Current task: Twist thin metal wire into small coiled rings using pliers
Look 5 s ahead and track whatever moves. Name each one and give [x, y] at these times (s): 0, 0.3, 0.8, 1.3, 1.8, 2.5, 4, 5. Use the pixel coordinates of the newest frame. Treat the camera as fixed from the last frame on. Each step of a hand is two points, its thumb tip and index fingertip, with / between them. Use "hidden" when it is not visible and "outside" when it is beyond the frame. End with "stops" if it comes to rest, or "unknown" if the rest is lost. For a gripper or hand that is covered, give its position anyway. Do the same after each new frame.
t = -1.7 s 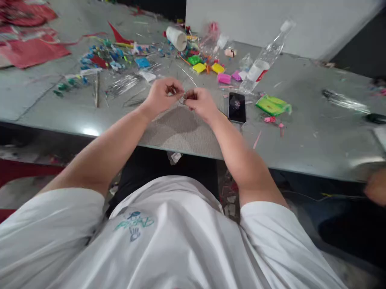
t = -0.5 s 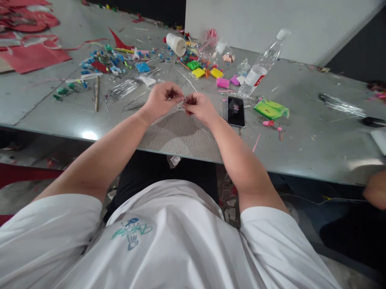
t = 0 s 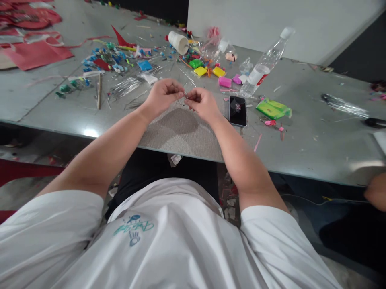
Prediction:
left hand: [185, 96]/[180, 92] [187, 95]/[183, 93] [187, 96]/[183, 95] [188, 99]/[183, 99] [187, 100]/[183, 99] [184, 106]/[184, 105] [188, 105]/[181, 105] [189, 106]/[183, 104]
right hand: [177, 101]/[187, 99] [180, 94]/[188, 96] [184, 95]/[189, 94] [182, 95]/[184, 98] [182, 92]/[183, 98] [186, 93]/[194, 101] [178, 101]/[188, 103] [182, 96]/[191, 101]

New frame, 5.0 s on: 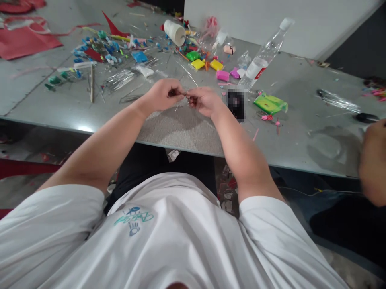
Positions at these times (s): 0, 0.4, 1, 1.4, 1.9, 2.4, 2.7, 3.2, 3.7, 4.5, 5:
small coiled metal wire piece: [184, 96] [183, 94] [182, 92] [183, 92] [179, 91] [173, 85] [165, 81] [168, 83] [169, 80] [169, 75] [164, 72]
yellow and black pliers: hidden hidden hidden hidden [201, 97] [207, 104] [211, 97] [205, 92] [199, 71] [191, 79] [187, 84]
left hand: [186, 100]/[181, 97] [184, 93]/[181, 92] [186, 92]/[182, 92] [184, 93]/[181, 90] [179, 87]/[179, 85] [174, 78]/[171, 78] [168, 65]/[169, 75] [170, 71]/[175, 78] [169, 63]/[172, 74] [174, 63]/[169, 72] [171, 68]/[163, 70]
right hand: [180, 90]/[189, 94] [178, 87]/[187, 87] [179, 89]/[184, 92] [182, 87]/[186, 94] [196, 95]/[198, 91] [206, 111]/[209, 101] [208, 97]/[212, 95] [207, 102]/[207, 97] [198, 87]/[196, 84] unknown

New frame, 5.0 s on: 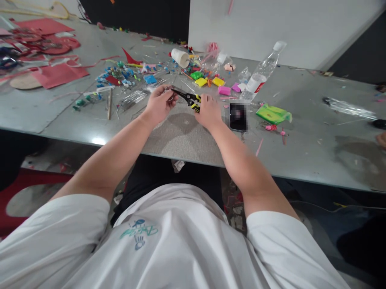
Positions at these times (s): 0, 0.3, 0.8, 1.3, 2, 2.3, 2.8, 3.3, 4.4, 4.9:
small coiled metal wire piece: [171, 92] [169, 92] [171, 94] [171, 94] [171, 94] [170, 94] [173, 99] [175, 98] [180, 103] [185, 104]
yellow and black pliers: [191, 100] [192, 100] [189, 100] [190, 101] [190, 100] [190, 101] [198, 99] [211, 100] [219, 107] [219, 107]
left hand: [177, 88]/[170, 90] [174, 93]/[172, 88] [175, 96]/[173, 94] [176, 96]/[172, 94] [177, 94]/[169, 94] [178, 94]/[171, 94] [178, 95]/[174, 95] [182, 97]/[175, 100] [185, 100]/[172, 101] [189, 101]/[184, 103]
right hand: [197, 112]/[197, 99] [199, 112]/[198, 99] [197, 112]/[199, 102] [196, 112]/[199, 103] [196, 110]/[199, 101] [195, 111]/[199, 103] [198, 108]/[207, 106] [209, 108]/[217, 105] [177, 106]/[182, 110] [185, 103]/[187, 104]

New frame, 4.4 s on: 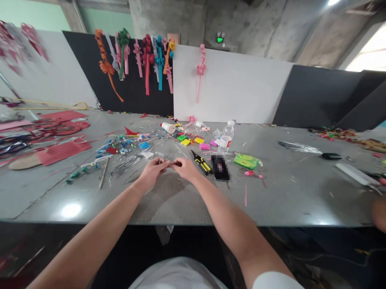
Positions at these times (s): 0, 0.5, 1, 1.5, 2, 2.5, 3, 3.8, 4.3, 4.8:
left hand: [175, 163]/[164, 163] [178, 163]/[174, 164] [179, 162]/[177, 164] [176, 165]/[175, 169] [176, 164]/[175, 166] stops
right hand: [169, 166]/[173, 169] [175, 163]/[177, 164] [178, 159]/[180, 159] [177, 163]/[175, 159] [176, 161]/[175, 160] [174, 163]/[177, 162] [176, 162]/[176, 162] [176, 159]/[177, 160] [177, 160]/[178, 162] [176, 163]/[176, 160]

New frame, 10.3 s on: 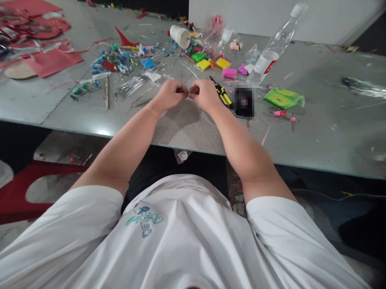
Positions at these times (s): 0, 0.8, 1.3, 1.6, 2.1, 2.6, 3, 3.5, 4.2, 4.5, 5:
left hand: [184, 98]/[187, 96] [187, 94]/[185, 93] [193, 90]/[186, 93] [193, 88]/[187, 91] [195, 84]/[187, 92] [187, 88]/[185, 90] [188, 89]/[185, 92] [193, 89]/[187, 91] [192, 84]/[187, 88] [195, 84]/[188, 89] [191, 87]/[185, 90]
right hand: [184, 96]/[189, 94] [189, 97]/[189, 90] [185, 94]/[191, 88] [182, 91]/[192, 86] [180, 87]/[193, 84] [181, 87]/[191, 87] [183, 89]/[190, 93] [185, 90]/[193, 93] [181, 86]/[192, 87] [182, 83]/[194, 85] [184, 83]/[195, 85]

